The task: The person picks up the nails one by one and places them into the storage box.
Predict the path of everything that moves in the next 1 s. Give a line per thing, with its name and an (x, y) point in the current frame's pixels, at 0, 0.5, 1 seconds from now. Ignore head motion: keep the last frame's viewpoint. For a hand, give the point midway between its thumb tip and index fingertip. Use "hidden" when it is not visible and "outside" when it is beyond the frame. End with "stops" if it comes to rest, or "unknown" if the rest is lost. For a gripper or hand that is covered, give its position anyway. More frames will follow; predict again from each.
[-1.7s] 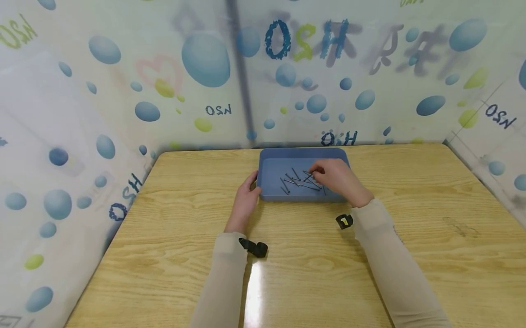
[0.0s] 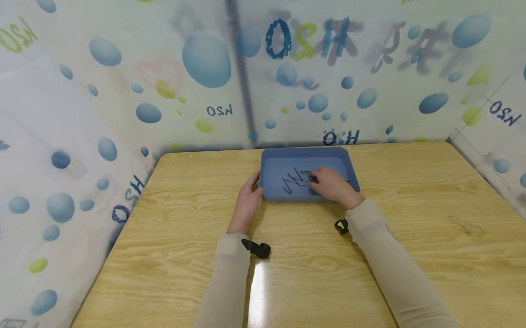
dark metal nail: (307, 171) (309, 171) (310, 161)

